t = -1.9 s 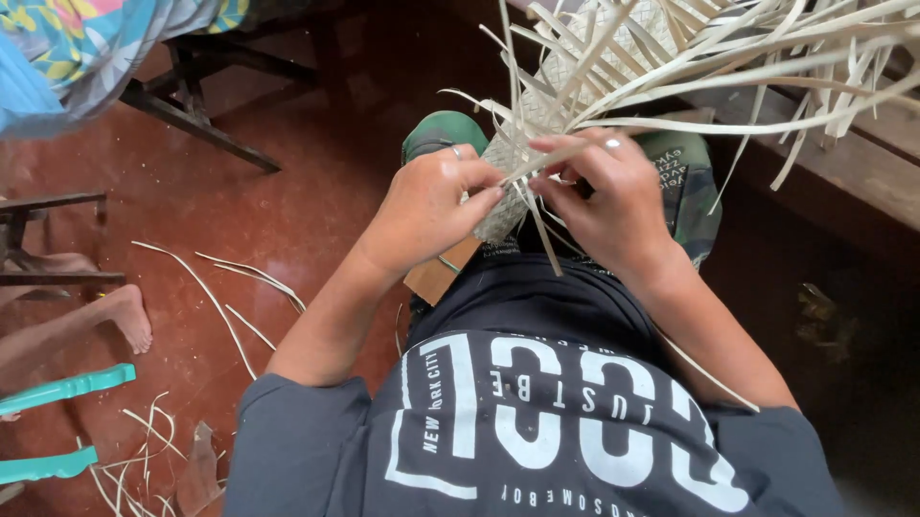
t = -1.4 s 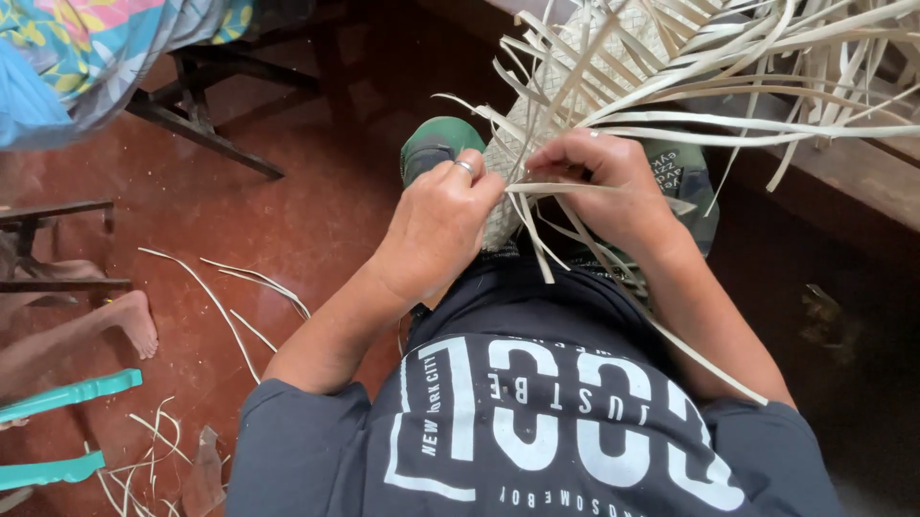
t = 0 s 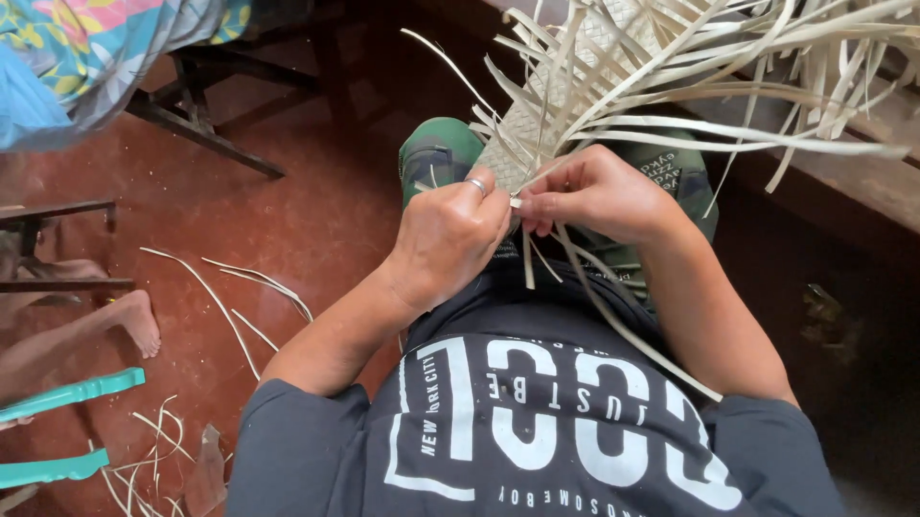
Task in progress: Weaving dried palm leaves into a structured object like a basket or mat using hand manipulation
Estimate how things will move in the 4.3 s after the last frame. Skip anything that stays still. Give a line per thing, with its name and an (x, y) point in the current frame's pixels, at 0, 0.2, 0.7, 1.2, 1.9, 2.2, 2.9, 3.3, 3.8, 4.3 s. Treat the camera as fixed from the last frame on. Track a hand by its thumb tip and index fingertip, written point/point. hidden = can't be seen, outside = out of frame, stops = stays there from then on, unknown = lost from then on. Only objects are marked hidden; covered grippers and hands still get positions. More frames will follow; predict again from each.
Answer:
woven palm leaf piece on a wooden slat: (566, 98) (572, 97) (573, 94) (578, 94) (574, 96) (579, 93) (581, 87) (587, 90) (579, 88) (574, 89)
left hand: (501, 199)/(484, 225) (502, 197)/(485, 221) (504, 200)/(489, 213) (498, 192)/(498, 197) (509, 190)/(504, 203) (508, 189)/(505, 202) (516, 188)/(502, 199) (513, 187)/(515, 189) (507, 185)/(510, 187) (504, 182)/(504, 179)
right hand: (522, 215)/(525, 222) (520, 195)/(517, 199) (528, 180)/(530, 172) (562, 162)/(568, 157) (533, 211)/(537, 209) (526, 216)/(518, 207) (584, 160)/(571, 152) (515, 177)/(525, 172) (522, 222)/(513, 209) (519, 215)/(517, 207)

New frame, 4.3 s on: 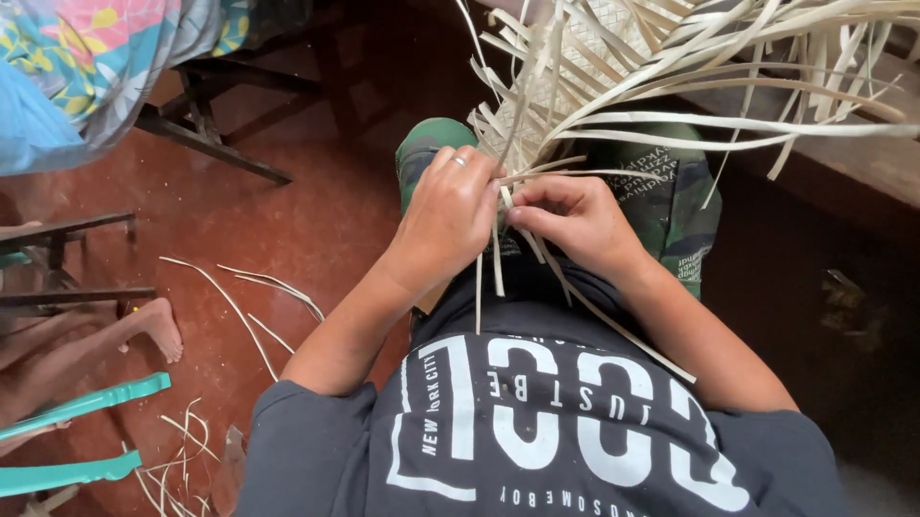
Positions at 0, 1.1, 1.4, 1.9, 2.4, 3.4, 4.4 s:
left hand: (494, 183)/(495, 180) (514, 185)/(511, 191) (514, 184)/(512, 183) (521, 185)/(506, 192) (510, 179)/(503, 171) (515, 177)/(489, 194) (518, 174)/(508, 172)
right hand: (511, 215)/(509, 208) (537, 213)/(532, 215) (526, 201)/(519, 212) (523, 211)/(518, 216) (608, 150)/(580, 152) (537, 208)/(532, 204) (548, 128)/(539, 127)

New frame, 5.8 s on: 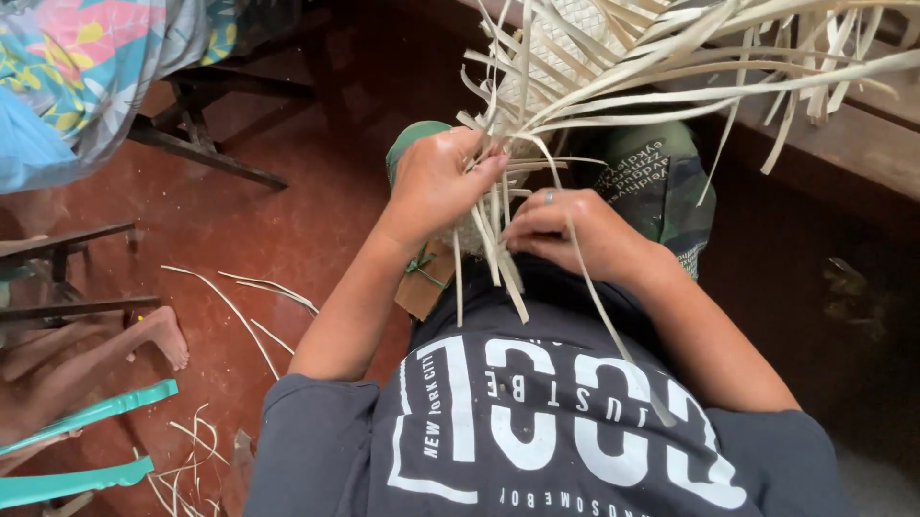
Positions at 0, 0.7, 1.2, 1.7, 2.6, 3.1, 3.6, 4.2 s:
woven palm leaf piece on a wooden slat: (549, 78) (550, 60) (553, 69) (538, 88) (532, 104) (526, 100) (527, 99) (532, 94)
left hand: (500, 167)/(491, 170) (484, 164)/(475, 153) (508, 162)/(472, 169) (456, 193)/(450, 186) (452, 195)/(447, 163) (456, 189)/(446, 197) (466, 204)/(457, 206) (470, 203)/(471, 200)
right hand: (512, 245)/(512, 239) (497, 160)/(499, 148) (408, 272)/(419, 273) (406, 267)/(401, 273) (508, 165)/(478, 139) (473, 210)/(471, 218) (482, 172)/(485, 183) (500, 185)/(503, 174)

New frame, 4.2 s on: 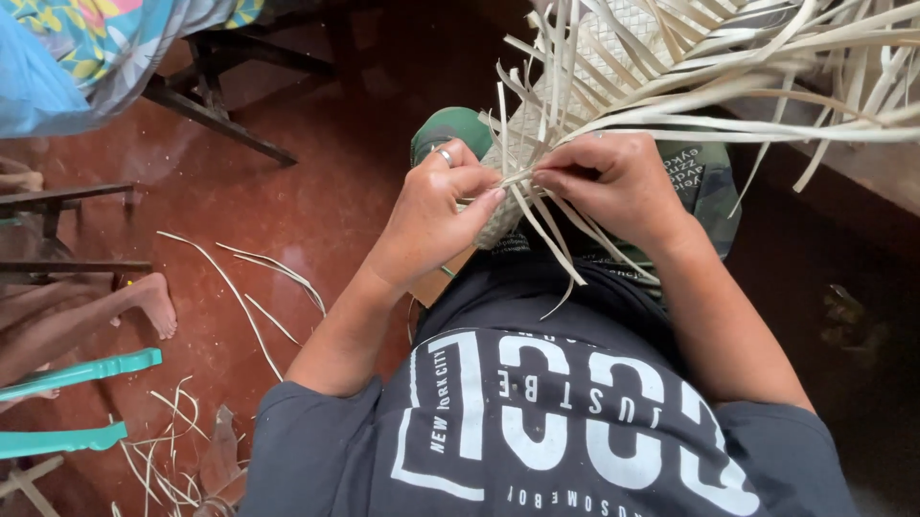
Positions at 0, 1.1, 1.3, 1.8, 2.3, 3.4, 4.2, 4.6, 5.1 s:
left hand: (502, 191)/(503, 188) (508, 180)/(493, 189) (502, 178)/(498, 182) (501, 175)/(492, 184) (510, 194)/(509, 188) (507, 178)/(511, 177) (518, 177)/(508, 176) (521, 185)/(515, 182) (515, 168)/(516, 167)
right hand: (534, 176)/(538, 165) (545, 161)/(546, 154) (516, 216)/(522, 215) (504, 199)/(509, 192) (539, 172)/(529, 172) (526, 214)/(524, 208) (532, 188)/(545, 190) (548, 164)/(543, 169) (530, 162)/(536, 144)

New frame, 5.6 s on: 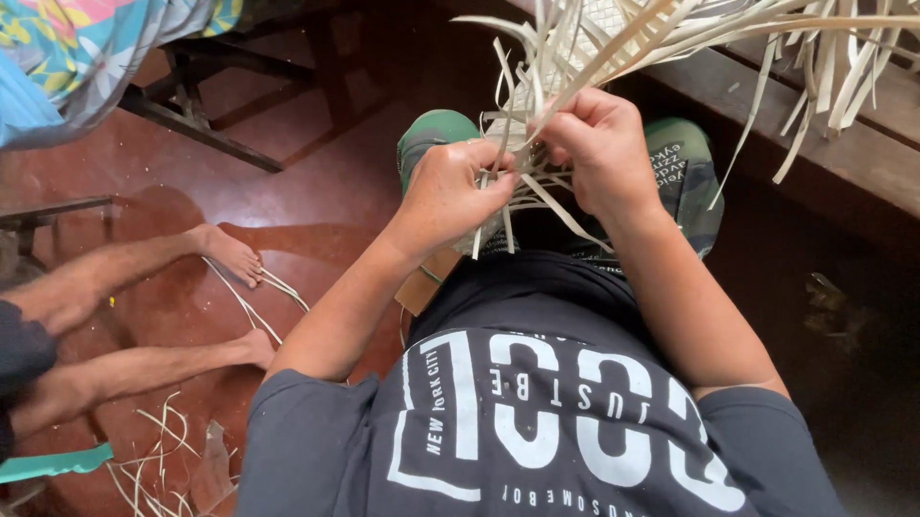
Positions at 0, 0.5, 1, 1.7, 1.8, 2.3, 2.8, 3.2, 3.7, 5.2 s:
woven palm leaf piece on a wooden slat: (558, 69) (565, 77) (581, 75) (568, 76) (574, 78) (571, 78) (571, 74) (566, 71) (573, 72) (565, 85)
left hand: (508, 178)/(516, 183) (502, 166)/(503, 165) (512, 171)/(513, 165) (518, 168)/(510, 165) (525, 163)/(514, 168) (513, 166)/(512, 158) (517, 162)/(508, 153) (524, 165)/(512, 163) (527, 164)/(508, 167) (491, 167)/(479, 175)
right hand: (535, 123)/(538, 124) (543, 186)/(542, 182) (536, 155)/(533, 156) (539, 154)/(552, 159) (534, 206)/(537, 201) (535, 162)/(532, 165) (536, 160)/(534, 143) (545, 130)/(549, 126) (535, 168)/(536, 157) (432, 250)/(423, 246)

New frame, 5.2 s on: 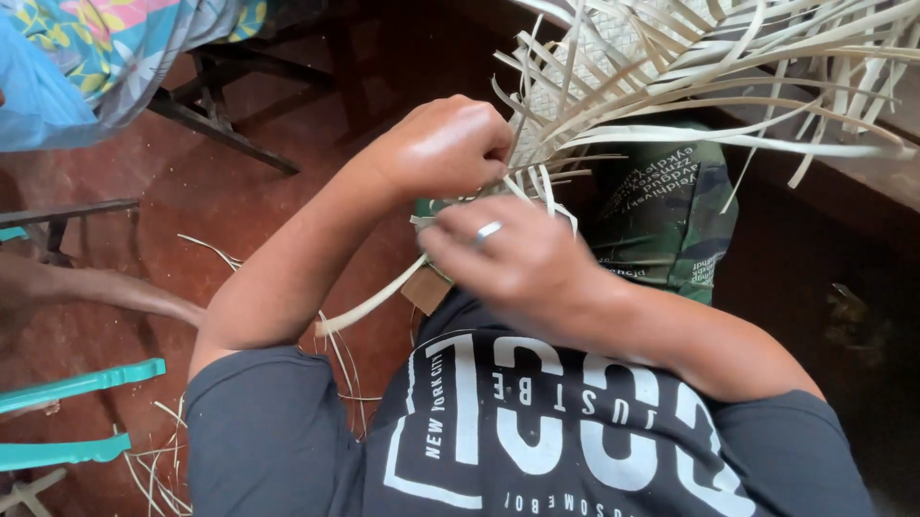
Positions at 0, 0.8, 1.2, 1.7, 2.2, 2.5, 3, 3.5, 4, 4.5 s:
left hand: (503, 165)/(491, 173) (482, 154)/(468, 175) (471, 164)/(484, 165) (494, 188)/(491, 186) (492, 192)/(494, 193) (500, 194)/(499, 194) (499, 189)/(495, 194) (500, 194)/(499, 199) (508, 176)/(490, 195) (518, 189)/(489, 207)
right hand: (442, 242)/(434, 238) (500, 171)/(502, 191) (489, 177)/(493, 201) (506, 169)/(508, 179) (520, 163)/(521, 150) (522, 150)/(523, 182) (510, 183)/(507, 186) (541, 169)/(548, 160) (517, 176)/(522, 158) (511, 162)/(520, 157)

